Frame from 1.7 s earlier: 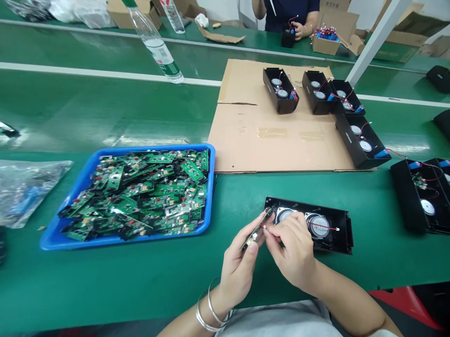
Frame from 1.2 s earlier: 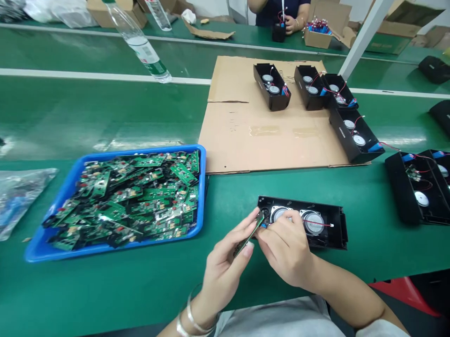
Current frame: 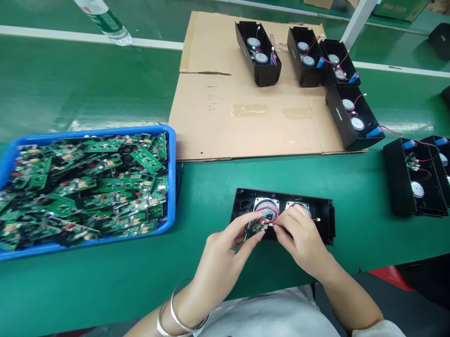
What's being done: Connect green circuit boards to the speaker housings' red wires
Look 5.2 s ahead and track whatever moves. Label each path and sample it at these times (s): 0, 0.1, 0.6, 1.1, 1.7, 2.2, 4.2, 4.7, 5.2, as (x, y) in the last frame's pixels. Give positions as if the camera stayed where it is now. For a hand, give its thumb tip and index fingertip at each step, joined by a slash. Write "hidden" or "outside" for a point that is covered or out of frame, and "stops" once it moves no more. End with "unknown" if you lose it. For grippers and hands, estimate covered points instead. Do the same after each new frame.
black speaker housing with red wires: (283, 216) (283, 216) (283, 216) (283, 216) (283, 216) (283, 216) outside hidden hidden
black speaker housing with red wires: (257, 52) (257, 52) (257, 52) (257, 52) (257, 52) (257, 52) hidden (283, 228) (283, 228)
left hand: (265, 234)/(268, 215) (266, 233)/(268, 214) (265, 233)/(273, 219) (260, 231)/(262, 213) stops
right hand: (276, 223)/(271, 230) (273, 224)/(270, 232) (274, 222)/(273, 234) (315, 215)/(314, 221) (276, 225)/(270, 228) (274, 223)/(272, 230) outside unknown

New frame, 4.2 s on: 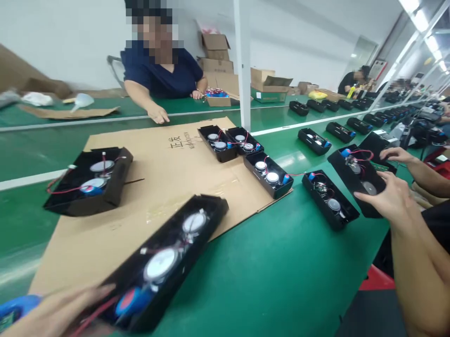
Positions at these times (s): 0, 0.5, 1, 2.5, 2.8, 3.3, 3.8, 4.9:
black speaker housing with red wires: (360, 180) hidden hidden hidden hidden hidden hidden (286, 231)

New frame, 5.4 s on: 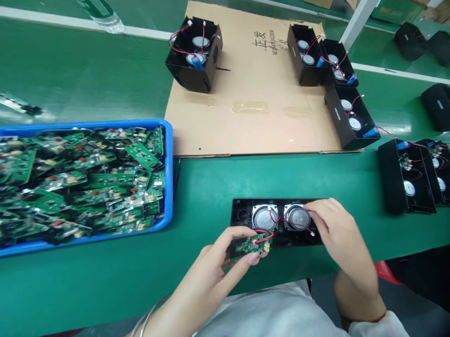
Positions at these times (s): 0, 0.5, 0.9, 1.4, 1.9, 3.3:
green circuit board: (251, 246) (255, 233) (259, 233) (260, 243) (261, 245) (264, 233)
left hand: (255, 253)/(257, 238) (259, 238)/(260, 225) (260, 241)/(264, 227) (260, 244)/(273, 232) (257, 251)/(278, 244) (267, 238)/(272, 227)
right hand: (308, 211)/(298, 211) (284, 230)/(280, 234) (278, 229)/(275, 236) (276, 231)/(274, 240) (272, 235)/(269, 235) (283, 232)/(274, 236)

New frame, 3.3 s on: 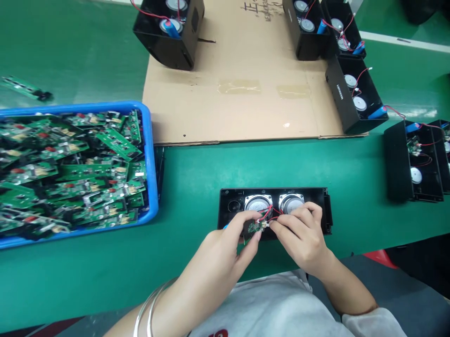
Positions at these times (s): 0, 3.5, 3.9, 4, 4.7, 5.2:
green circuit board: (27, 90) (49, 67) (51, 62) (32, 35) (101, 238) (130, 211)
left hand: (258, 232)/(264, 219) (72, 51)/(70, 52) (61, 39)/(66, 47) (33, 28)/(50, 42) (145, 256)/(195, 202) (187, 230)/(183, 185)

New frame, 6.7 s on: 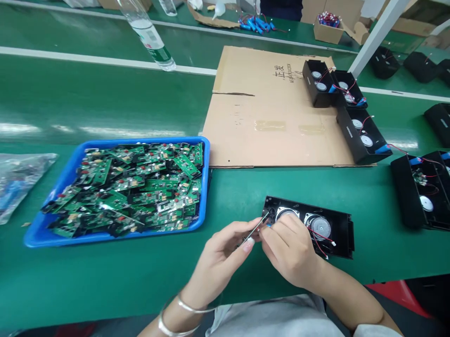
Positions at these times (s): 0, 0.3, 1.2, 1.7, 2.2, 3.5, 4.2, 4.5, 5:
green circuit board: (255, 230) (249, 254) (289, 237) (288, 236) (290, 233) (294, 233) stops
left hand: (254, 243)/(260, 226) (256, 267)/(261, 247) (294, 248)/(297, 230) (296, 244)/(296, 226) (293, 238)/(297, 224) (293, 234)/(301, 226) (295, 237)/(304, 231) stops
right hand: (263, 235)/(258, 243) (330, 228)/(317, 227) (321, 242)/(312, 250) (320, 230)/(316, 236) (318, 248)/(313, 254) (304, 233)/(307, 244) (304, 236)/(307, 247) (304, 238)/(306, 248) (303, 235)/(299, 227)

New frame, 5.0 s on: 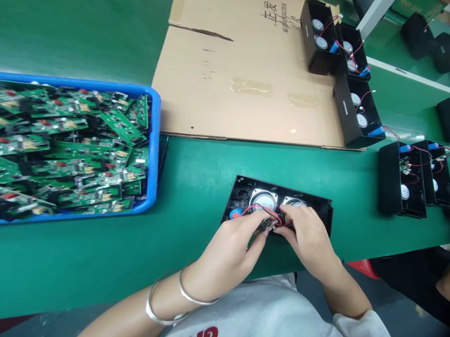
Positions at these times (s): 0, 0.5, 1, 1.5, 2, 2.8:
left hand: (264, 227)/(278, 223) (265, 233)/(278, 225) (262, 232)/(272, 218) (262, 225)/(269, 215) (266, 230)/(276, 228) (262, 231)/(273, 228)
right hand: (277, 224)/(274, 214) (280, 229)/(281, 207) (284, 214)/(280, 219) (279, 221)/(276, 227) (282, 218)/(280, 232) (273, 224)/(271, 218)

